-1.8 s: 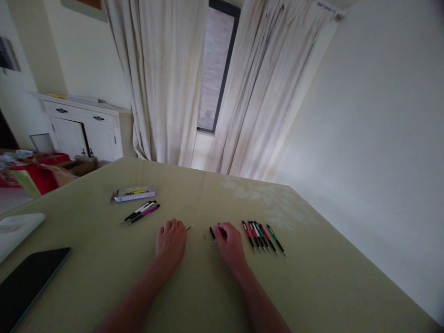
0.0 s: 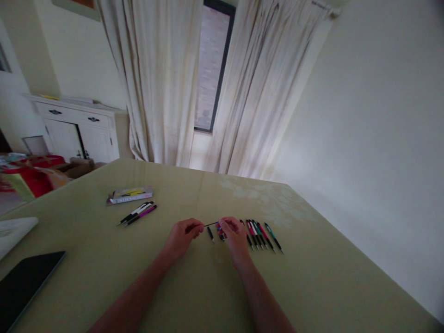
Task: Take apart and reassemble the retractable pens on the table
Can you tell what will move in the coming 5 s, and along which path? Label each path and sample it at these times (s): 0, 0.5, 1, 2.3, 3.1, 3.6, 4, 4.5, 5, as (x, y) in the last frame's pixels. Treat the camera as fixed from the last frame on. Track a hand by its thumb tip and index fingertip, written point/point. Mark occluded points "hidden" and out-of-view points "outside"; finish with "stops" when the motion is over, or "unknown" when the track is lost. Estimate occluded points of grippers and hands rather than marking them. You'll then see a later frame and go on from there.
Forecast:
blue pen barrel: (221, 233) (221, 233) (221, 233) (221, 233) (218, 228) (216, 229) (212, 232) stops
black pen grip section: (210, 234) (210, 234) (209, 229) (196, 228) (201, 228) (197, 226) (198, 230) stops
thin ink refill: (211, 224) (204, 230) (213, 216) (205, 230) (205, 227) (201, 225) hidden hidden hidden
left hand: (204, 226)/(204, 230) (203, 222)/(201, 217) (209, 246)/(211, 245) (190, 231)/(200, 228) (198, 231)/(206, 229) (191, 228)/(200, 227) (199, 230)/(206, 227) (201, 230)/(206, 231) (203, 231)/(206, 232)
right hand: (219, 220)/(219, 223) (206, 234)/(207, 236) (214, 224)/(214, 226) (212, 232)/(209, 234) (219, 228)/(220, 225) (217, 230)/(213, 225) (214, 232)/(208, 230) stops

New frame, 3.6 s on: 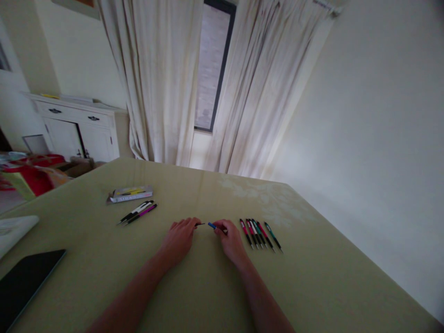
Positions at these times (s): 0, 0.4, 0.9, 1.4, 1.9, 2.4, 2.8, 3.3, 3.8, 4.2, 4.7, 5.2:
left hand: (191, 227)/(200, 226) (199, 229)/(206, 226) (201, 229)/(206, 230) (203, 230)/(206, 231) (203, 229)/(203, 234) (204, 231)/(205, 230) (205, 229)/(206, 228) (205, 230)/(206, 228) (205, 230)/(206, 226) (205, 231)/(206, 225) (205, 226)/(204, 217) (200, 218)/(200, 219)

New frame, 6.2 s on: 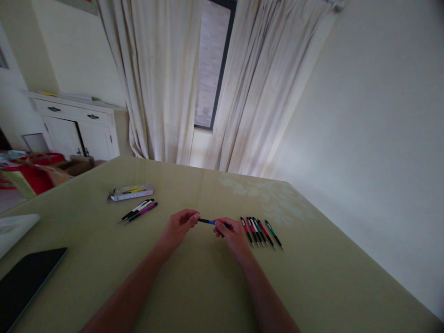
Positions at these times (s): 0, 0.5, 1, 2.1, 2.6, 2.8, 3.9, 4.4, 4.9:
blue pen barrel: (219, 224) (220, 224) (219, 223) (220, 223) (220, 219) (221, 219) (220, 217) (245, 206) (247, 222)
black pen grip section: (203, 220) (204, 221) (204, 220) (205, 220) (206, 220) (206, 220) (199, 227) (250, 218) (251, 227)
purple pen barrel: (148, 207) (148, 207) (148, 207) (148, 207) (148, 207) (148, 207) (148, 207) (155, 208) (160, 208)
black pen grip section: (134, 216) (134, 216) (134, 216) (134, 216) (134, 216) (134, 216) (134, 216) (157, 220) (181, 224)
left hand: (200, 217)/(199, 218) (200, 218)/(198, 222) (200, 216)/(199, 220) (201, 218)/(200, 222) (205, 223)/(204, 221) (205, 223)/(203, 222) (208, 229)/(208, 232) (164, 212)/(162, 205) (151, 213)/(154, 213)
right hand: (215, 221)/(212, 223) (215, 222)/(212, 224) (216, 221)/(212, 222) (216, 221)/(213, 220) (220, 218)/(220, 211) (219, 219)/(219, 211) (216, 221)/(217, 210) (243, 212)/(241, 212) (252, 225)/(253, 225)

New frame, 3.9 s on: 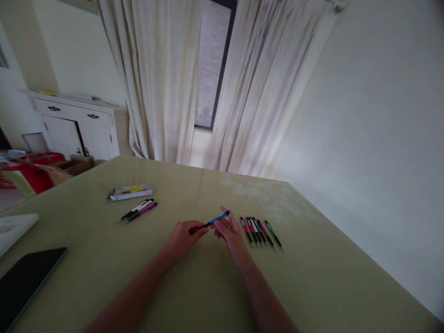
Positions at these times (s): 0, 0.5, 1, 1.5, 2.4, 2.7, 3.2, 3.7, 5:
blue pen barrel: (220, 217) (245, 207) (247, 222) stops
black pen grip section: (199, 228) (250, 219) (251, 227) (252, 238) stops
purple pen barrel: (148, 207) (154, 208) (160, 208) (221, 226) (223, 224) (222, 226) stops
black pen grip section: (133, 216) (156, 220) (181, 224) (206, 228) (205, 226) (204, 229) (209, 228) (203, 229) (194, 217)
left hand: (208, 229)/(208, 232) (164, 212)/(162, 205) (151, 213)/(154, 213) (212, 230)/(215, 227) (210, 226)/(210, 230) (211, 228)/(209, 231) (210, 227)/(209, 234) (209, 227)/(208, 233) (196, 217)/(198, 220)
right hand: (216, 221)/(217, 210) (243, 212)/(241, 212) (252, 225)/(253, 226) (222, 216)/(218, 223) (221, 217)/(218, 224) (220, 217)/(217, 224) (219, 218)/(216, 224) (219, 219)/(215, 224) (217, 223)/(219, 222)

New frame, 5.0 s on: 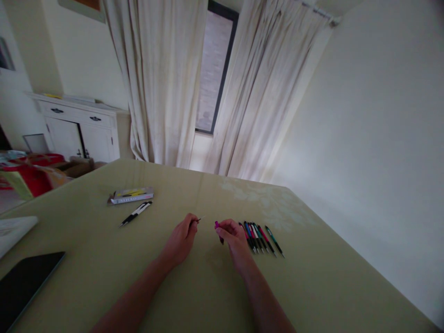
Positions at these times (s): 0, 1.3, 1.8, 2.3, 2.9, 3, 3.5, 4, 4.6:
thin ink refill: (200, 219) (209, 233) (206, 241) (207, 244) (207, 245) (207, 245) (207, 246) (202, 244) (200, 243)
left hand: (196, 222)/(198, 225) (204, 231)/(201, 237) (204, 230)/(201, 239) (207, 233)/(207, 238) (207, 233)/(213, 230) (207, 233)/(213, 230) (209, 235)/(212, 221) (201, 243)/(205, 240) (196, 239)/(204, 223)
right hand: (217, 228)/(219, 227) (216, 233)/(215, 235) (209, 241)/(209, 246) (207, 233)/(209, 237) (205, 236)/(204, 234) (205, 237)/(205, 236) (213, 233)/(212, 236) (213, 241)/(212, 243) (211, 235)/(211, 239)

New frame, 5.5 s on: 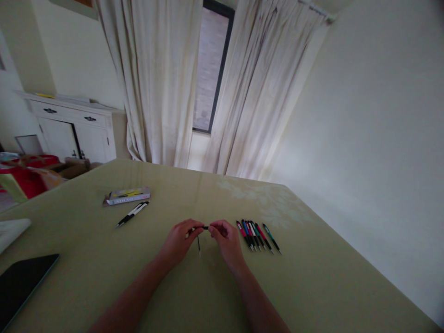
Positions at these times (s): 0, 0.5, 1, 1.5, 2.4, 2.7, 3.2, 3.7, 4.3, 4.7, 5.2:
black pen grip section: (199, 228) (214, 237) (213, 238) (211, 240) (211, 240) (211, 240) (211, 240) (211, 240) (210, 240) (206, 232) (206, 232)
thin ink refill: (198, 243) (198, 243) (198, 243) (198, 243) (197, 230) (204, 231) (203, 233) (210, 218) (226, 209) (227, 213) (224, 216)
left hand: (202, 227)/(205, 226) (200, 239)/(202, 236) (198, 236)/(202, 237) (195, 230)/(201, 228) (190, 233)/(201, 231) (194, 233)/(205, 233) (199, 232)/(207, 233) (203, 232)/(209, 229) (203, 241)/(210, 241) (205, 234)/(213, 227) (206, 235)/(214, 227)
right hand: (210, 226)/(211, 227) (212, 228)/(219, 235) (211, 233)/(214, 231) (207, 239)/(206, 239) (211, 232)/(207, 232) (210, 232)/(207, 232) (209, 233)/(205, 234) (217, 225)/(214, 224) (223, 219)/(222, 219) (220, 220)/(222, 222) (215, 223)/(214, 225)

